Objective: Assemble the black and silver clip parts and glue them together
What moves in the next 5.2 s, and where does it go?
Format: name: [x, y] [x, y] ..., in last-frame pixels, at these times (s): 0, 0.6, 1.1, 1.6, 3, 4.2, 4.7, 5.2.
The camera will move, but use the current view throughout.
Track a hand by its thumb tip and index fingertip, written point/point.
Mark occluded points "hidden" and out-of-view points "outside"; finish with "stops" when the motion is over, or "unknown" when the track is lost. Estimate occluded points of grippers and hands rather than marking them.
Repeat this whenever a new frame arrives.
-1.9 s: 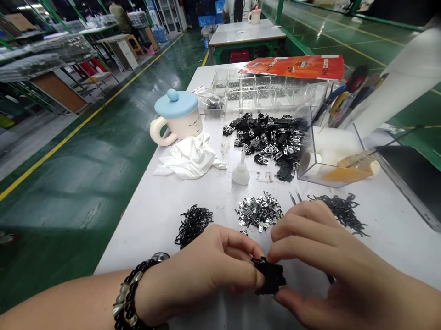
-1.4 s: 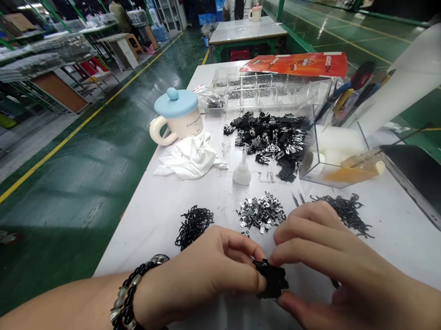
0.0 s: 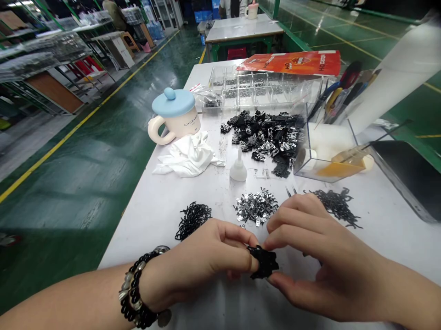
left hand: [260, 272]/[263, 262] [259, 272]/[263, 262] [257, 269]/[264, 263] stops

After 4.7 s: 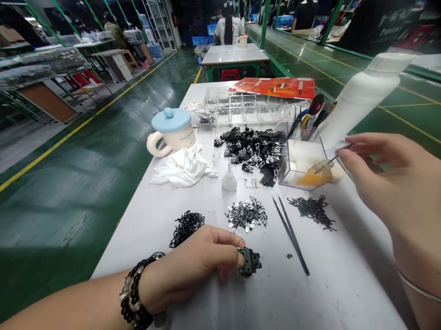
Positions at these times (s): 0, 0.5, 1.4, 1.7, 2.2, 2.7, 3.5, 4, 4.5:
thin metal applicator rod: hidden hidden [271, 223] [271, 223] [272, 224] [272, 224] [277, 233] [307, 194] [331, 164]
left hand: [244, 266]/[246, 267] [244, 265]/[247, 268] [244, 266]/[249, 271] [243, 265]/[249, 269] [245, 266]/[250, 271] [244, 264]/[251, 270] [245, 264]/[244, 267] [243, 264]/[246, 266] [244, 261]/[245, 250]

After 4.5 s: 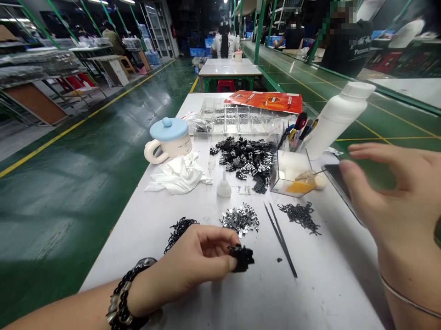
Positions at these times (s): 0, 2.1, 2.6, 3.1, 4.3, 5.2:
black and silver clip assembly: hidden [256, 188] [258, 185] [229, 232] [235, 254] [236, 254]
small translucent glue bottle: [223, 187] [223, 187] [223, 187] [223, 187] [317, 234] [303, 234]
left hand: [237, 264]/[238, 254] [198, 195]/[201, 192] [204, 203]/[207, 201] [230, 242]/[227, 223] [239, 270]/[235, 247] [239, 270]/[235, 247]

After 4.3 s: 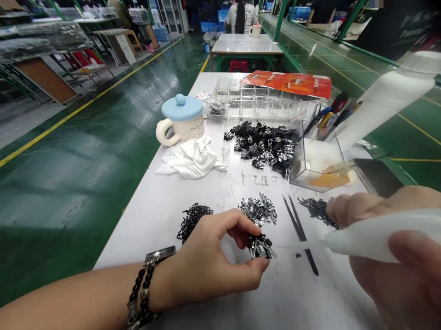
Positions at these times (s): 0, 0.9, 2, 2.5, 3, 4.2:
small translucent glue bottle: [382, 237] [362, 235] [364, 234] [366, 233] [349, 191] [239, 165]
right hand: [379, 227]/[377, 238] [337, 225]/[335, 227] [338, 227]/[338, 229] [333, 225]/[337, 230] [352, 181]/[356, 184] [280, 213]/[279, 219]

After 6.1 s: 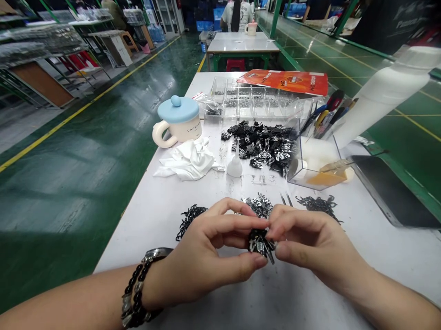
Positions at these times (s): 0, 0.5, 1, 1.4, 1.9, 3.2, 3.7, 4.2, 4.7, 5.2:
tiny silver clip piece: [269, 235] [271, 241] [271, 242] [271, 243] [270, 244] hidden hidden hidden hidden hidden
left hand: [263, 266]/[276, 227] [266, 273]/[261, 236] [267, 270]/[263, 234] [269, 270]/[263, 234] [270, 272]/[263, 237] [260, 269]/[262, 233] [260, 264]/[260, 231] [258, 265]/[261, 232] [259, 267]/[257, 234] [260, 267]/[256, 235]
right hand: [274, 254]/[273, 244] [274, 251]/[275, 242] [275, 251]/[272, 243] [274, 251]/[273, 244] [273, 252]/[272, 245] [267, 250]/[272, 243] [268, 245]/[268, 240] [263, 241]/[262, 239] [264, 242]/[268, 243] [264, 240]/[268, 245]

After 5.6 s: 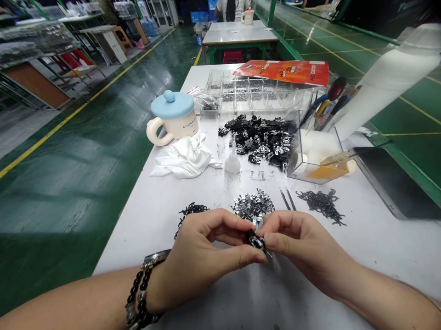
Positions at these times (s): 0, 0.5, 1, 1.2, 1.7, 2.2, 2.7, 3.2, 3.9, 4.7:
black and silver clip assembly: [256, 241] [257, 244] [257, 244] [258, 244] [256, 244] [255, 244] [253, 244] [251, 242] [253, 230] [250, 226]
left hand: [261, 264]/[252, 235] [259, 267]/[251, 237] [260, 269]/[251, 238] [260, 266]/[251, 237] [260, 270]/[249, 239] [262, 270]/[249, 238] [262, 267]/[246, 234] [262, 263]/[247, 233] [256, 242]/[258, 218] [253, 236]/[246, 211]
right hand: [263, 238]/[266, 243] [262, 239]/[265, 246] [263, 243]/[262, 242] [264, 243]/[264, 244] [263, 242]/[266, 250] [262, 244]/[262, 250] [272, 248]/[261, 253] [274, 254]/[262, 254] [281, 252]/[257, 236] [272, 256]/[254, 236]

